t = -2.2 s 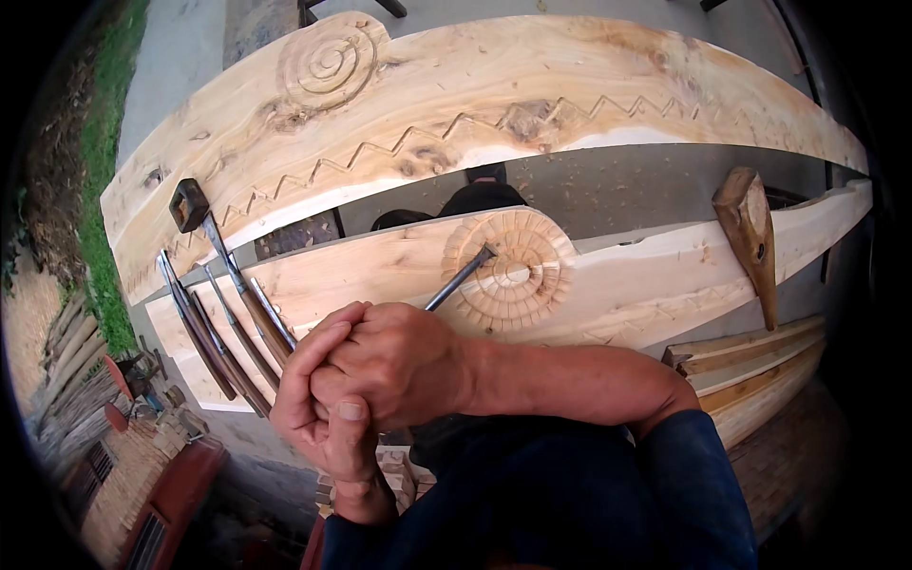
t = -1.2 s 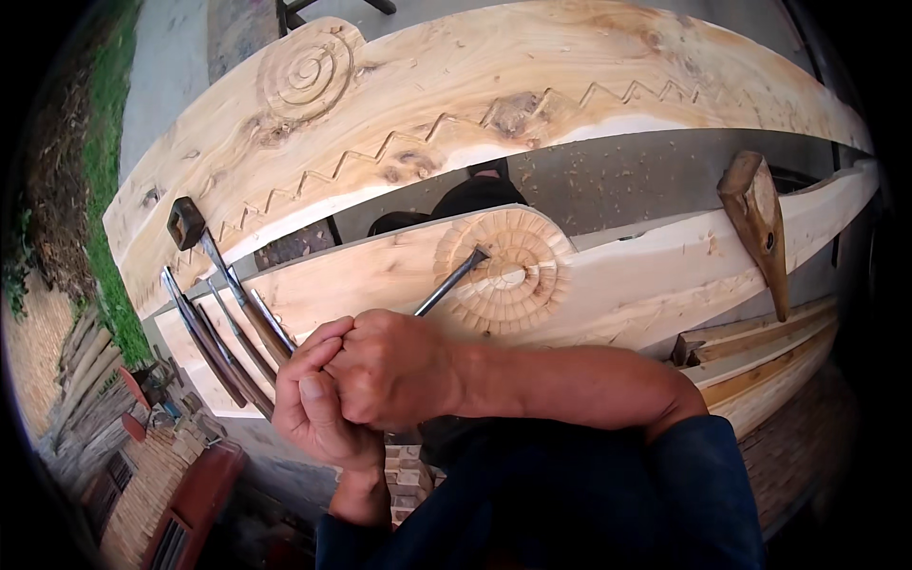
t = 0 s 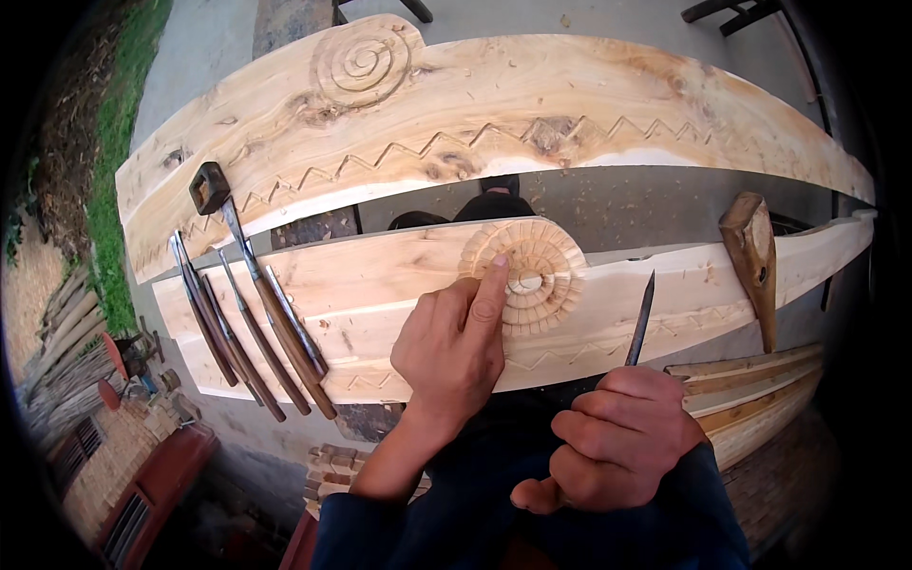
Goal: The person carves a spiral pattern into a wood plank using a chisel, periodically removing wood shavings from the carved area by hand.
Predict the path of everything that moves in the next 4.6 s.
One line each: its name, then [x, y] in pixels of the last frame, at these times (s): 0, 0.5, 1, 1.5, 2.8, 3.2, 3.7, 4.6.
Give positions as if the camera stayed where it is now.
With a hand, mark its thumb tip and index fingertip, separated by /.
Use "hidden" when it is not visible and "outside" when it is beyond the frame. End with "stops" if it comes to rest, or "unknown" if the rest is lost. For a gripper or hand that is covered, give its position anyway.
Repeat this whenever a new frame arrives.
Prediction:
wood-handled steel chisel with flared tip: [631, 361] [552, 382] [480, 364] [479, 364] [494, 309] [570, 243] [578, 233] [572, 235]
left hand: [488, 300]/[502, 258] [504, 310]/[484, 291] [505, 315]/[485, 290] [498, 314]/[486, 289] [489, 311]/[463, 272] [565, 331]/[544, 288] [602, 328]/[579, 269] [600, 326]/[579, 270]
right hand: [504, 477]/[561, 454] [456, 522]/[506, 476] [418, 509]/[466, 460] [411, 502]/[461, 455] [398, 479]/[460, 431] [766, 123]/[688, 239] [753, 120]/[685, 234] [750, 117]/[679, 240]

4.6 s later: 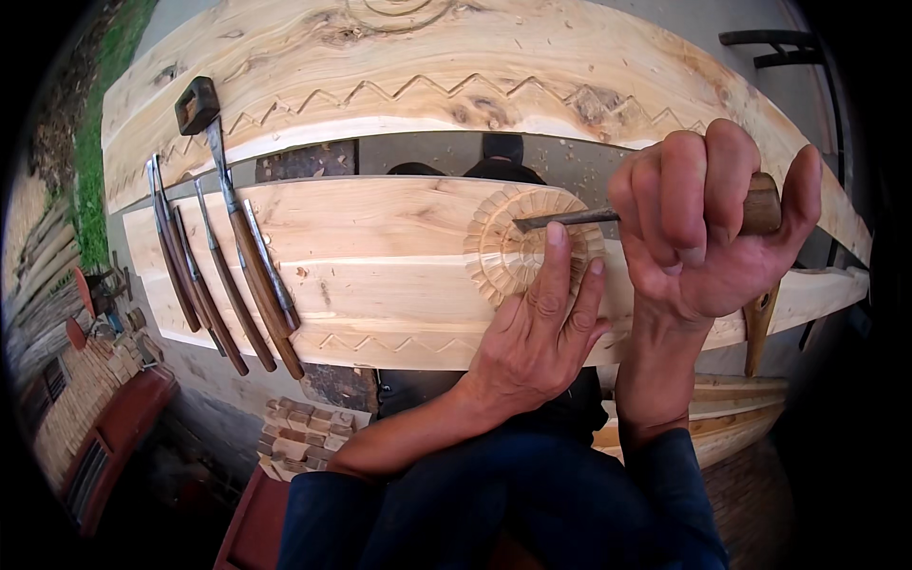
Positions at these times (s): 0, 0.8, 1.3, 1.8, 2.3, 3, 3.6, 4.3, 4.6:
wood-handled steel chisel with flared tip: [607, 215] [606, 215] [595, 214] [589, 207] [664, 202] [604, 211] [591, 220] [555, 211] [558, 194]
left hand: [604, 317]/[598, 254] [606, 317]/[599, 256] [606, 315]/[597, 253] [606, 312]/[593, 248] [563, 333]/[559, 290] [542, 328]/[539, 314] [554, 320]/[550, 297] [547, 335]/[555, 320] [547, 336]/[555, 322]
right hand: [820, 151]/[733, 246] [819, 153]/[732, 250] [796, 131]/[722, 238] [770, 90]/[720, 204] [832, 151]/[777, 225] [797, 112]/[722, 221] [794, 110]/[723, 235] [748, 53]/[696, 202] [671, 3]/[666, 150]

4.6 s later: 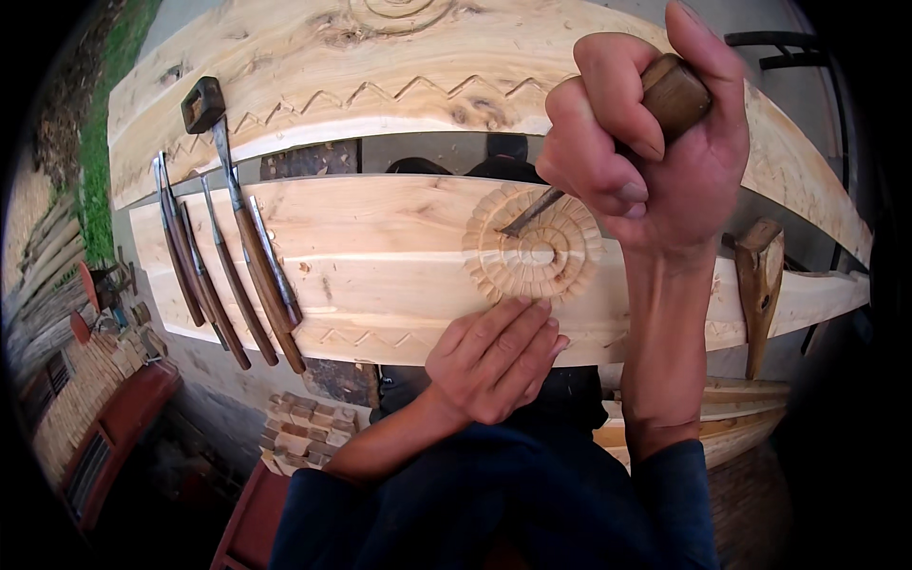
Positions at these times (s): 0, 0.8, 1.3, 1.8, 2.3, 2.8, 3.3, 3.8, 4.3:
wood-handled steel chisel with flared tip: [554, 194] [563, 200] [543, 330] [475, 357] [476, 346] [476, 343] [468, 339] [474, 341] [458, 332]
left hand: [546, 334]/[554, 321] [542, 332]/[547, 325] [518, 310]/[512, 271] [513, 293]/[506, 265] [504, 283]/[505, 257] [505, 282]/[504, 255] [504, 297]/[487, 261] [506, 297]/[492, 273] [501, 293]/[485, 268]
right hand: [669, 4]/[662, 151] [675, 10]/[654, 151] [618, 459]/[600, 389] [397, 476]/[449, 452] [397, 464]/[448, 440] [393, 465]/[442, 440] [386, 456]/[431, 432] [386, 456]/[437, 432] [365, 451]/[413, 426]

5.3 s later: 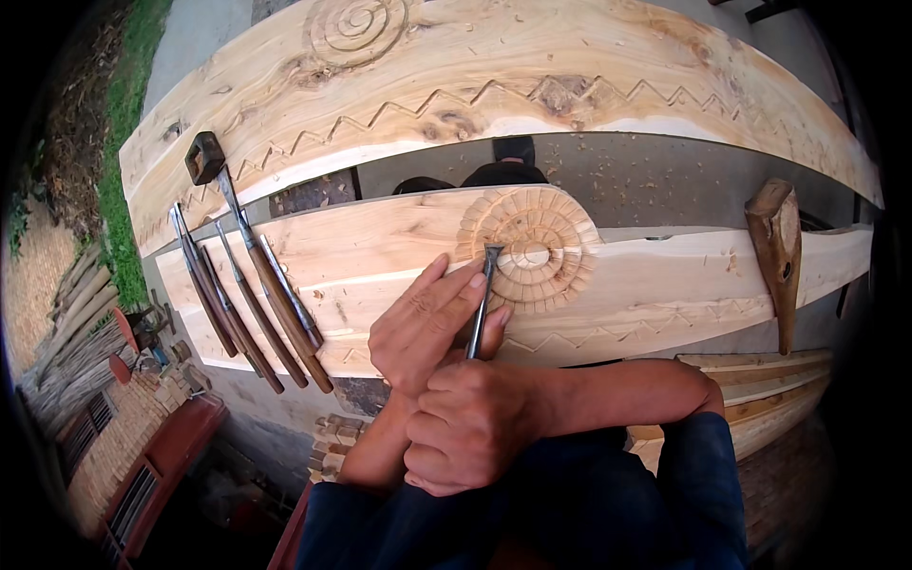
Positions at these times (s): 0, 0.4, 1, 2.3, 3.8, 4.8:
wood-handled steel chisel with flared tip: [472, 355] [471, 355] [473, 355] [479, 371] [537, 376] [506, 370]
left hand: [502, 300]/[482, 275] [501, 300]/[482, 276] [502, 301]/[483, 276] [518, 327]/[499, 293] [531, 314]/[515, 286] [519, 308]/[507, 281]
right hand: [408, 467]/[453, 444] [406, 471]/[449, 444] [407, 471]/[451, 445] [409, 466]/[458, 448] [528, 543]/[543, 477] [456, 514]/[493, 479]

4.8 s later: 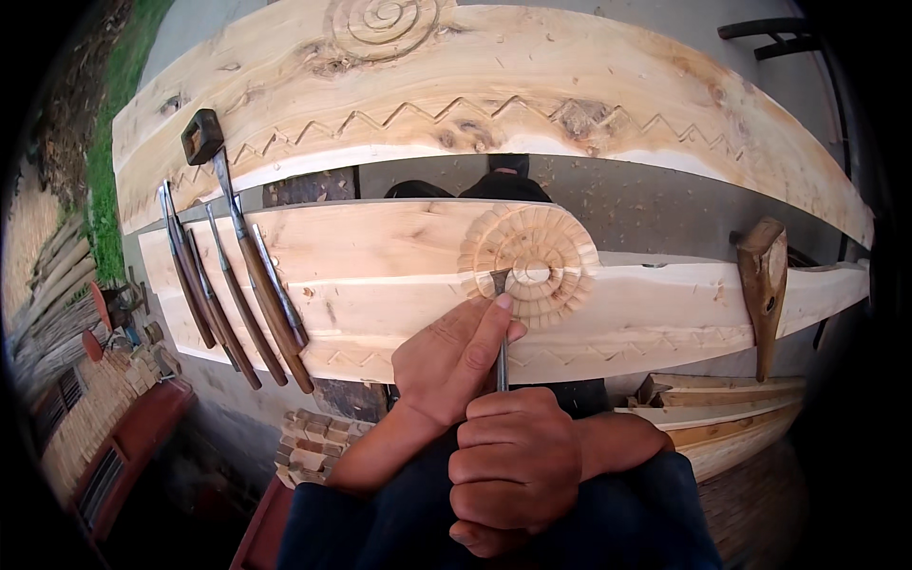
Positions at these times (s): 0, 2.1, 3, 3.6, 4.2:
wood-handled steel chisel with flared tip: [503, 385] [509, 389] [494, 395] [562, 406] [561, 394]
left hand: [514, 323]/[507, 296] [512, 329]/[505, 303] [510, 333]/[497, 303] [540, 337]/[542, 318] [542, 336]/[534, 312]
right hand: [454, 526]/[485, 491] [475, 499]/[496, 477] [444, 512]/[493, 488] [597, 558]/[574, 493] [607, 549]/[580, 486]

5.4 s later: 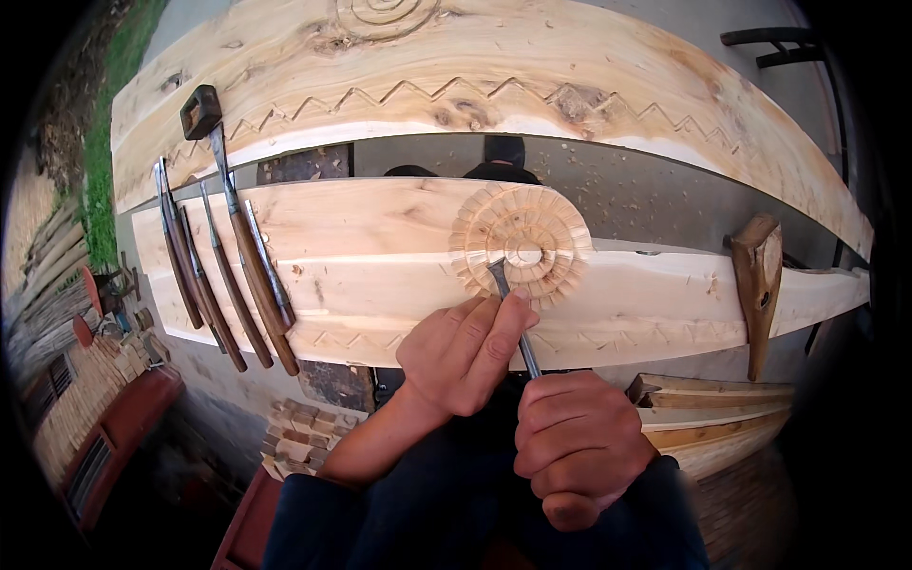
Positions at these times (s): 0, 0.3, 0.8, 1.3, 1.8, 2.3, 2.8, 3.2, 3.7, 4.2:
wood-handled steel chisel with flared tip: [536, 373] [510, 383] [582, 380] [598, 371] [595, 372] [596, 369] [586, 410] [575, 314] [493, 240] [479, 238]
left hand: [511, 312]/[518, 288] [497, 320]/[509, 292] [540, 327]/[541, 307] [530, 325]/[546, 294] [538, 317]/[546, 295] [539, 317]/[546, 295] [519, 345]/[533, 325] [540, 310]/[541, 284] [480, 242]/[478, 222] [477, 236]/[474, 218]
right hand: [512, 500]/[542, 482] [468, 521]/[520, 493] [697, 516]/[629, 473] [772, 435]/[665, 452] [766, 433]/[662, 452] [746, 405]/[663, 445] [754, 518]/[655, 500] [847, 382]/[631, 311] [315, 98]/[397, 186] [304, 48]/[408, 161]

